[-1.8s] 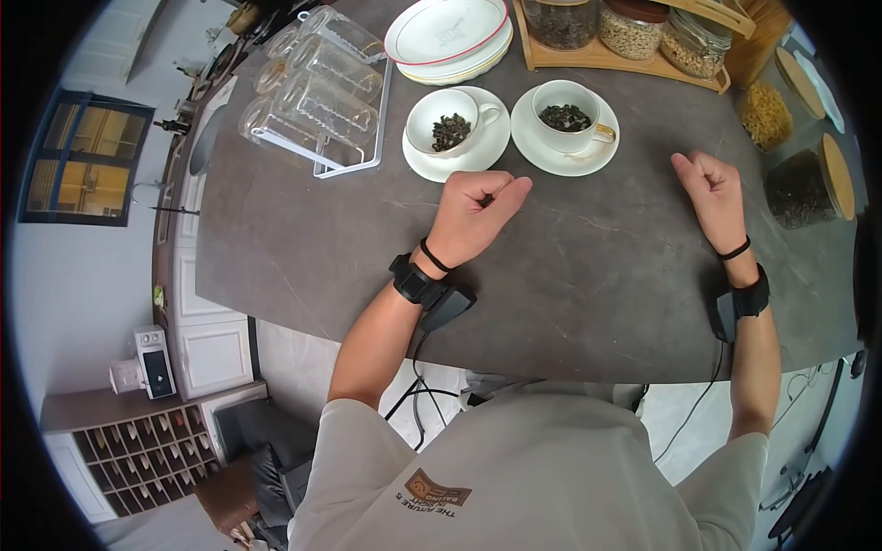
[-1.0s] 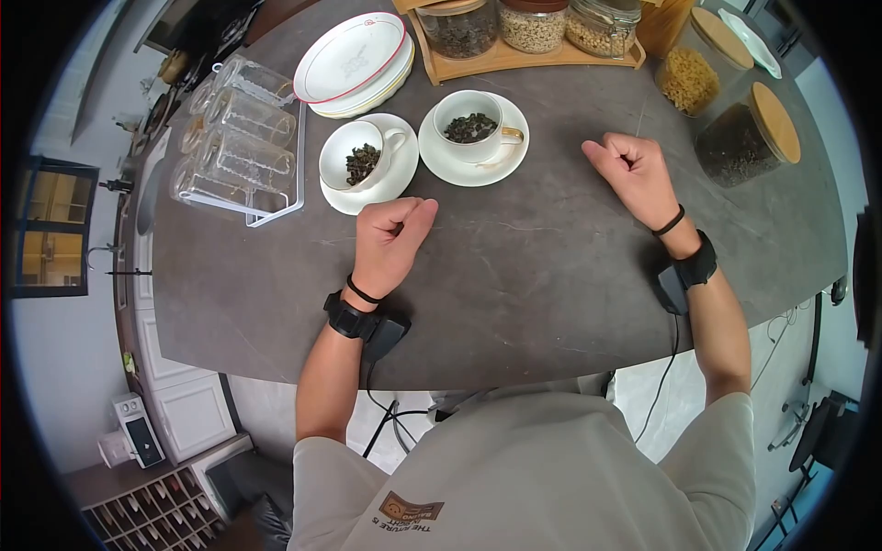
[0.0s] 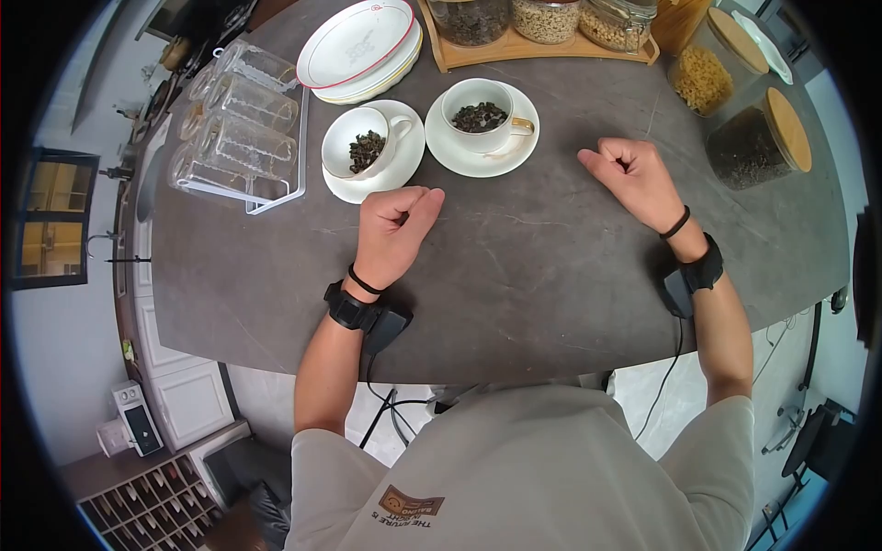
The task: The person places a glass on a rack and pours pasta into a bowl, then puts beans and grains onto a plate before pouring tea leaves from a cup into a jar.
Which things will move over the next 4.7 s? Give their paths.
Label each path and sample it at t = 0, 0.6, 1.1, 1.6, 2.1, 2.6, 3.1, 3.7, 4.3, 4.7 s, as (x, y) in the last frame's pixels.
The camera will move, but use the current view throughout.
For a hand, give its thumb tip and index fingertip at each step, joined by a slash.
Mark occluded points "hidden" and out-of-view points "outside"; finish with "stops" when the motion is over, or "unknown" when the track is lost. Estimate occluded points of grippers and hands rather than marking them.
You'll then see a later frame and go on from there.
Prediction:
red-rimmed white dish: (356, 43) (356, 43) (356, 43) (356, 43) (356, 42) (356, 40) (343, 38) (351, 270) (373, 296) (376, 307)
left hand: (437, 193)/(408, 224) (437, 194)/(408, 224) (421, 186)/(400, 224) (294, 84)/(322, 108) (318, 75)/(337, 94) (330, 79)/(330, 93) (303, 86)/(301, 104) (296, 303)/(304, 322) (323, 318)/(331, 337) (262, 264)/(271, 288)

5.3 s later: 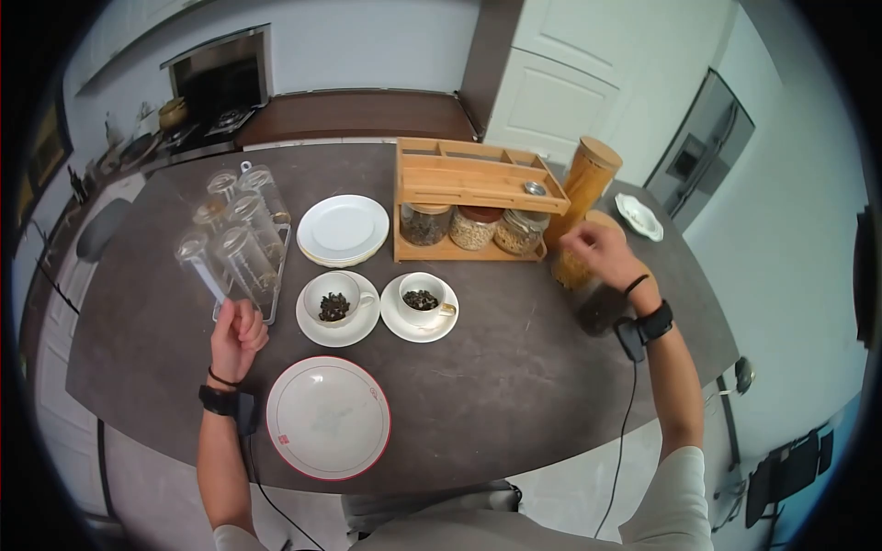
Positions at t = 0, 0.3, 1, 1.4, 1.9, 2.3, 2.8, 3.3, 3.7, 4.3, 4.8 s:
glass jar of macaroni: (576, 266) (578, 260) (531, 311) (484, 381) (483, 396) (483, 401) (482, 402) (472, 410) (476, 408) (480, 406) (487, 407)
round wooden jar lid: (604, 223) (597, 225) (550, 278) (508, 363) (504, 367) (517, 379) (520, 378) (511, 392) (511, 388) (511, 387) (527, 378)
left hand: (227, 296)/(240, 333) (220, 293)/(237, 329) (222, 295)/(243, 330) (234, 299)/(251, 327) (472, 411)/(489, 330) (518, 428)/(553, 346) (524, 423)/(561, 347) (511, 445)/(558, 359) (512, 436)/(558, 358) (516, 429)/(557, 359) (518, 417)/(563, 347)
right hand: (565, 244)/(571, 243) (579, 218)/(598, 208) (543, 294)/(551, 248) (504, 397)/(502, 322) (510, 429)/(510, 319) (508, 429)/(494, 342) (510, 427)/(498, 344) (501, 437)/(489, 361) (500, 434)/(489, 362) (499, 437)/(492, 360) (503, 439)/(484, 363)

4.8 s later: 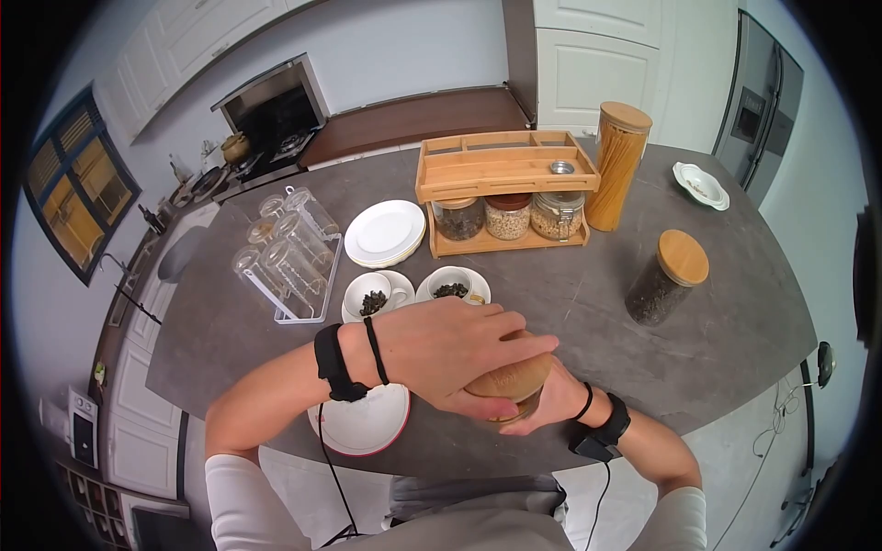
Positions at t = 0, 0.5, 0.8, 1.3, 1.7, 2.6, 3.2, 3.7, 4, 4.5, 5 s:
glass jar of macaroni: (507, 399) (497, 382) (490, 386) (462, 379) (419, 378) (394, 398) (391, 400) (377, 398) (370, 401) (374, 395) (376, 392)
round wooden jar lid: (507, 369) (327, 292) (295, 320) (288, 333) (285, 329) (292, 331) stops
left hand: (493, 410)/(550, 337) (285, 300)/(362, 235) (257, 299)/(318, 276) (253, 308)/(309, 297) (249, 310)/(302, 295) (258, 311)/(308, 298) stops
right hand: (504, 433)/(485, 352) (502, 433)/(500, 327) (506, 441)/(504, 326) (468, 422)/(476, 318) (427, 417)/(411, 328) (389, 432)/(390, 354) (391, 430)/(384, 359) (370, 430)/(375, 357) (364, 430)/(368, 361) (369, 424)/(372, 355) (381, 425)/(374, 352)

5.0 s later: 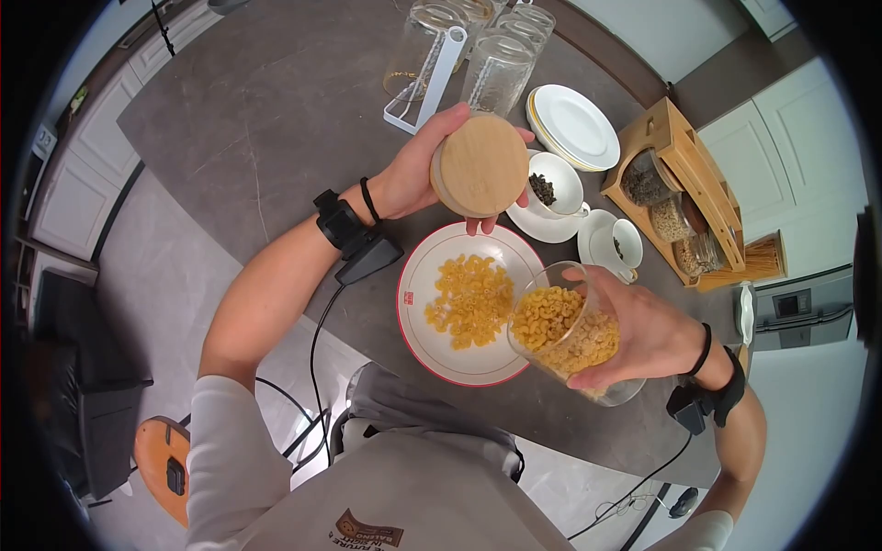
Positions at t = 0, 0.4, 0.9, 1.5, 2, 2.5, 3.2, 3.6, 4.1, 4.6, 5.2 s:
glass jar of macaroni: (573, 333) (607, 326) (635, 339) (652, 345) (653, 367) (643, 370) (645, 368) (650, 344) (642, 353) (650, 345) (637, 351)
round wooden jar lid: (482, 164) (482, 164) (490, 164) (685, 335) (686, 363) (674, 370) (677, 365) (658, 338) (661, 338) (680, 344) (671, 355)
left hand: (464, 96)/(532, 144) (466, 96)/(532, 143) (480, 104)/(532, 133) (636, 358)/(722, 298) (648, 384)/(710, 339) (644, 411)/(722, 359) (646, 423)/(715, 366) (623, 324)/(645, 274) (541, 216)/(543, 212) (522, 178)/(527, 200) (512, 172)/(522, 196)
right hand: (578, 387)/(578, 276) (608, 394)/(617, 264) (628, 378)/(672, 294) (613, 383)/(675, 309) (618, 387)/(676, 316) (616, 387)/(672, 315) (617, 387)/(669, 317) (615, 386)/(673, 313) (625, 409)/(699, 318) (642, 395)/(699, 300) (643, 390)/(686, 311)

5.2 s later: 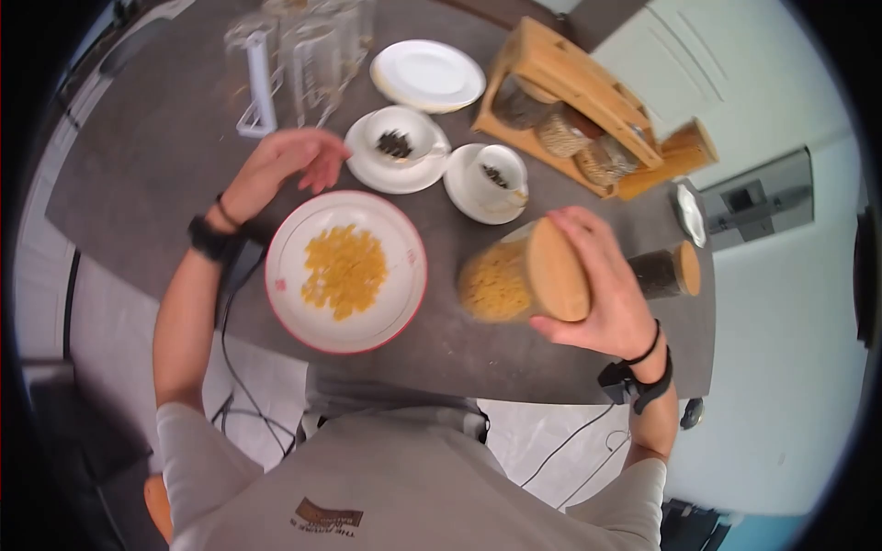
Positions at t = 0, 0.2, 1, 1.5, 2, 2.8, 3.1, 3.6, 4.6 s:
glass jar of macaroni: (513, 277) (520, 289) (648, 220) (645, 221) (643, 221) (651, 219) stops
round wooden jar lid: (558, 271) (574, 279) (690, 206) (677, 201) (675, 202) (679, 210) stops
right hand: (543, 319)/(559, 216) (558, 325)/(572, 228) (675, 211)/(697, 191) (663, 203)/(689, 192) (661, 204)/(686, 194) (617, 232)/(623, 262) (601, 228)/(605, 255) stops

